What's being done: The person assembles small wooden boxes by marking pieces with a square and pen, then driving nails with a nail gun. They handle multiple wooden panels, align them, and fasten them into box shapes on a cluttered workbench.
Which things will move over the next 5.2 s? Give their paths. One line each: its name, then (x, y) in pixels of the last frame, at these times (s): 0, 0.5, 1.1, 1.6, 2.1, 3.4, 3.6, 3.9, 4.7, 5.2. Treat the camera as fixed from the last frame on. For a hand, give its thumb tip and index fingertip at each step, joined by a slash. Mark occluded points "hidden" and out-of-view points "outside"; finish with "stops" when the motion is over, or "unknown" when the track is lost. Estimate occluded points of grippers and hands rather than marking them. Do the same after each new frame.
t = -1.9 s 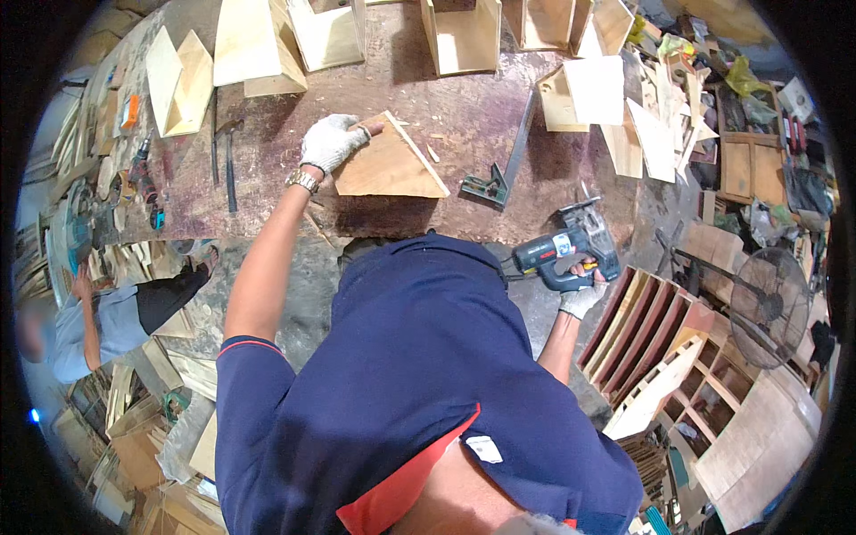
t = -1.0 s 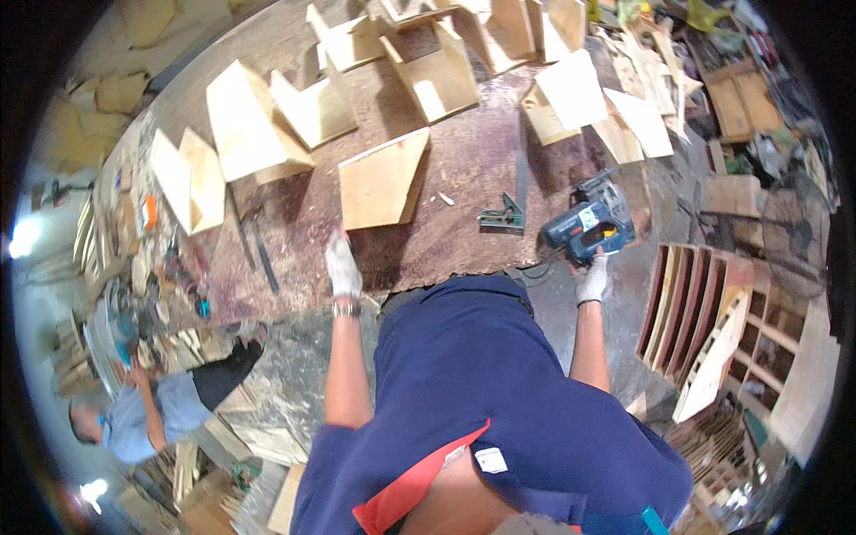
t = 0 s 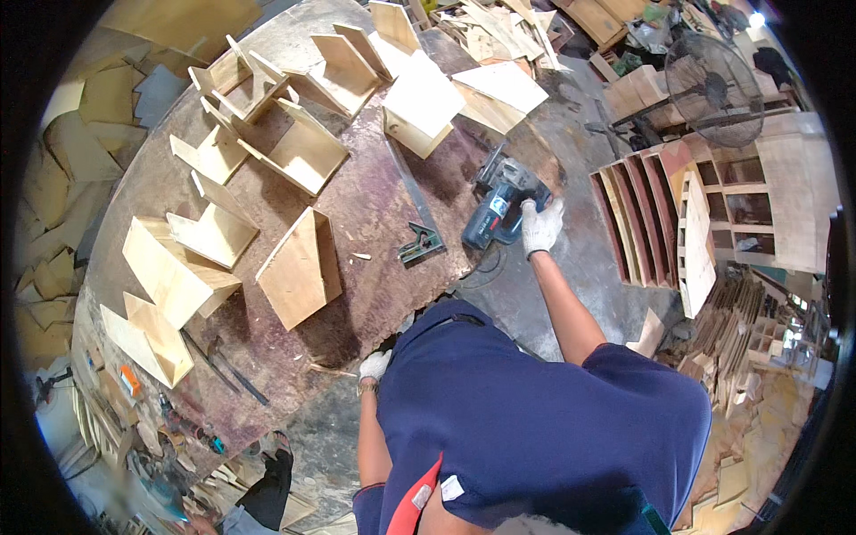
blue and black jigsaw: (506, 201) (492, 219) (492, 219) (492, 219) (492, 219) (501, 198) (498, 197) (504, 189) (450, 268) (404, 264)
tan angled plywood box: (301, 269) (301, 269) (371, 149) (392, 112) stops
pale angled plywood box with handwriting: (421, 103) (424, 103) (496, 115) (459, 183) (330, 280) (372, 301) (370, 301) (334, 283) stops
left hand: (390, 349)/(384, 356) (288, 321)/(301, 304) (351, 177)/(350, 171) (347, 159)/(373, 165) (292, 308)/(310, 293) (329, 301)/(343, 315) (325, 296)/(333, 312) (292, 277)/(302, 291) (299, 258)/(292, 272) (312, 259)/(304, 276)
right hand: (529, 199)/(550, 196) (459, 88)/(449, 90) (544, 147)/(529, 130) (513, 215)/(500, 185) (360, 301)/(352, 290) (538, 183)/(528, 183) (540, 195)/(524, 192) (525, 182)/(522, 182) (494, 287)/(473, 266) (435, 273)/(420, 255)

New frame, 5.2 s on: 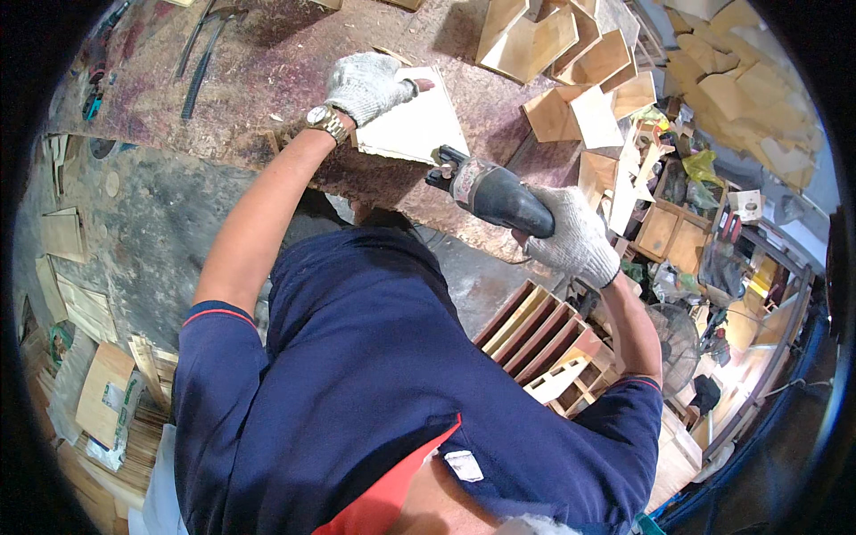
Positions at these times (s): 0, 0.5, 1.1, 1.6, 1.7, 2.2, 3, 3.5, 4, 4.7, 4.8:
blue and black jigsaw: (492, 194) (496, 183) (485, 179) (481, 176) (480, 177) (470, 174) (452, 170) (435, 172) (418, 178) (404, 186) (403, 184)
left hand: (431, 87)/(387, 80) (428, 88)/(387, 86) (430, 88)/(386, 87) (430, 88)/(388, 83) (430, 88)/(388, 84) (433, 88)/(388, 87) (435, 86)/(387, 86) (435, 84)/(394, 84) (440, 83)/(396, 80) (437, 83)/(405, 79) (436, 82)/(405, 77)
right hand: (523, 235)/(523, 210) (531, 229)/(530, 206) (525, 228)/(520, 199) (521, 224)/(518, 196) (520, 224)/(517, 196) (514, 219)/(510, 194) (504, 215)/(501, 190) (501, 214)/(498, 184) (501, 207)/(496, 182) (498, 204)/(487, 178) (497, 202)/(486, 177)

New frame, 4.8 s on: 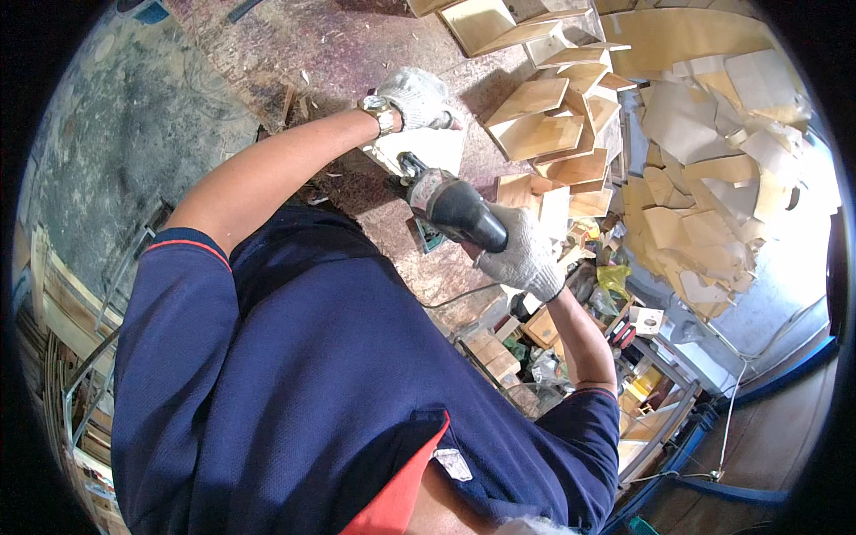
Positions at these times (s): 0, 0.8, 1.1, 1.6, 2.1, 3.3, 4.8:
blue and black jigsaw: (452, 205) (446, 203) (445, 201) (442, 199) (440, 195) (431, 185) (406, 174)
right hand: (472, 250)/(469, 225) (465, 247)/(467, 225) (464, 245)/(465, 223) (459, 242)/(464, 221) (457, 238)/(461, 216) (447, 228)/(454, 211) (411, 216)/(424, 194)

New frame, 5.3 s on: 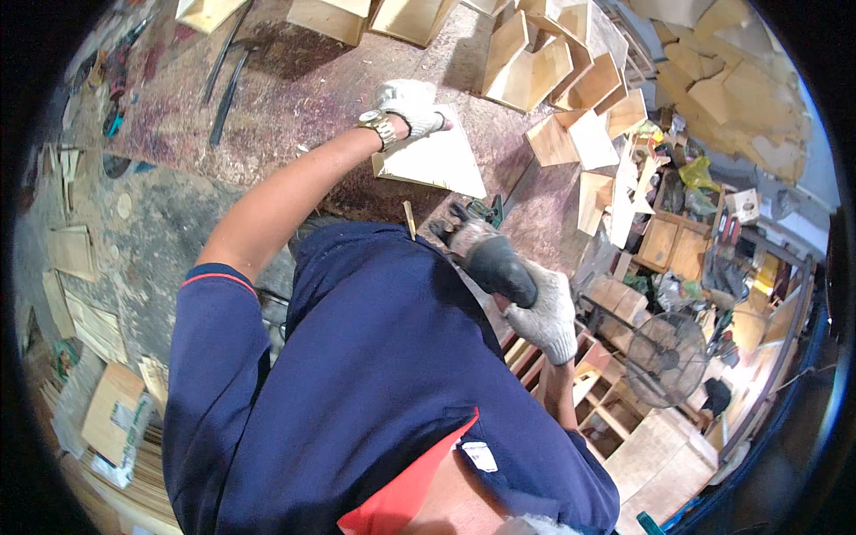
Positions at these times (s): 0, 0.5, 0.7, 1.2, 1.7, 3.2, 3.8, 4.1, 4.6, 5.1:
blue and black jigsaw: (487, 257) (507, 288) (502, 281) (505, 275) (525, 266) (500, 229) (502, 224) (499, 220) (496, 214) (493, 210)
pale angled plywood box with handwriting: (432, 155) (461, 121) (442, 97) (400, 186) (416, 182) (409, 185) stops
left hand: (453, 124)/(421, 105) (469, 95)/(472, 64) (405, 146)/(392, 84) (359, 180)/(364, 163) (415, 142)/(392, 144) (397, 129)/(371, 148) (398, 130)/(375, 146) (393, 129)/(375, 141) stops
right hand: (501, 298)/(506, 271) (508, 301)/(512, 293) (504, 293)/(509, 286) (504, 289)/(508, 284) (525, 280)/(530, 271) (525, 269)/(525, 257) (523, 261)/(522, 249) (521, 257)/(521, 248) (516, 251)/(518, 241) (514, 248)/(515, 234)

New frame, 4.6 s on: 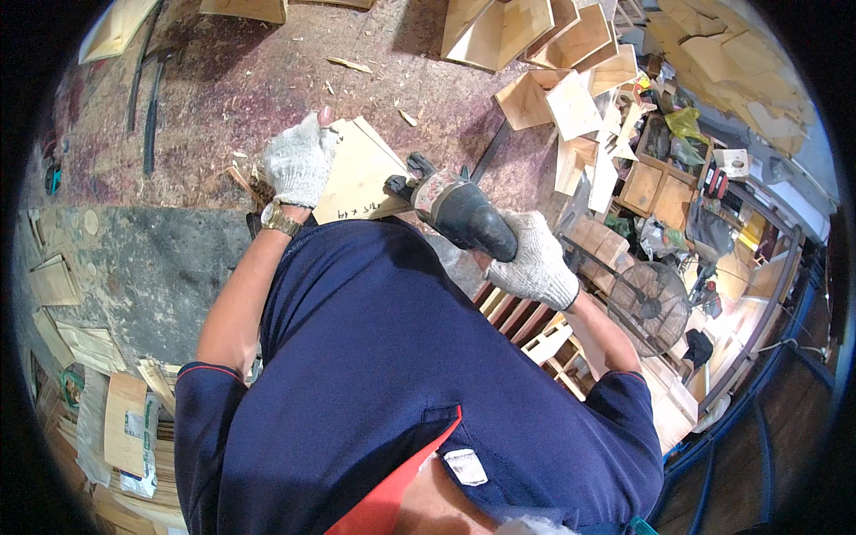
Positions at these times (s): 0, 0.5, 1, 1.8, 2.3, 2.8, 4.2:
blue and black jigsaw: (457, 210) (454, 205) (448, 199) (440, 189) (438, 185) (433, 178) (418, 161)
left hand: (331, 120)/(318, 127) (332, 121)/(322, 132) (332, 135)/(328, 126) (336, 142)/(332, 131) (343, 146)/(334, 130) stops
right hand: (480, 254)/(484, 237) (478, 251)/(480, 230) (475, 246)/(475, 224) (473, 236)/(470, 209) (467, 229)/(471, 205) (464, 224)/(465, 202) (448, 210)/(455, 192)

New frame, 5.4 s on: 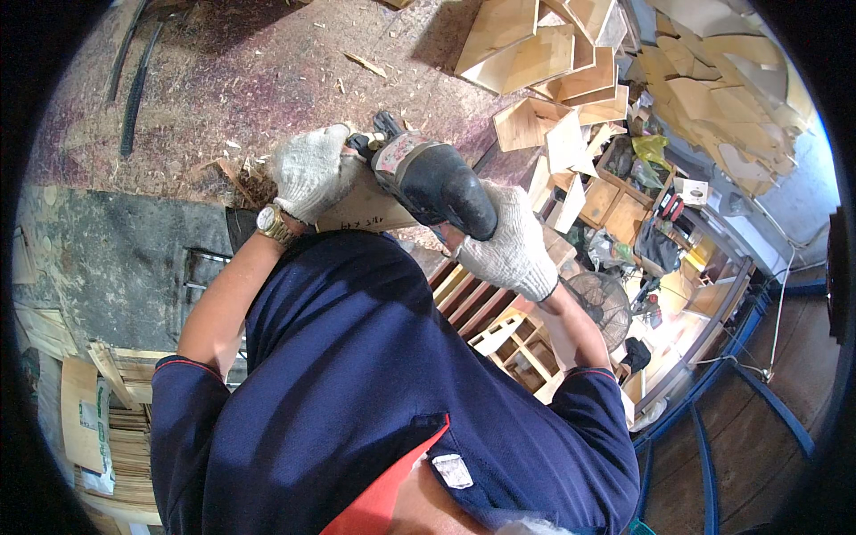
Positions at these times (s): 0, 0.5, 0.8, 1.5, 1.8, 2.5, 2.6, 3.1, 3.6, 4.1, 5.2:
blue and black jigsaw: (428, 181) (426, 175) (423, 169) (502, 254) (477, 252) (479, 234) stops
pale angled plywood box with handwriting: (364, 197) (363, 197) (360, 192) (333, 163) (315, 151) (317, 140) (322, 139) (333, 139) (335, 153) (370, 162) (522, 146)
left hand: (350, 150)/(345, 134) (349, 147)/(346, 130) (348, 142)/(345, 134) (314, 120)/(315, 103) (295, 103)/(300, 86) (299, 94)/(299, 80) (304, 93)/(304, 80) (325, 98)/(316, 81) (322, 104)/(314, 96) (409, 110)/(380, 101) (264, 61)/(266, 53)
right hand: (450, 227)/(458, 212) (446, 224)/(457, 206) (440, 218)/(450, 195) (505, 273)/(506, 263) (492, 271)/(489, 262) (403, 237)/(392, 239) (366, 243)/(363, 238) (289, 282)/(288, 256) (367, 224)/(367, 209) (425, 206)/(422, 198) (512, 214)/(515, 209)

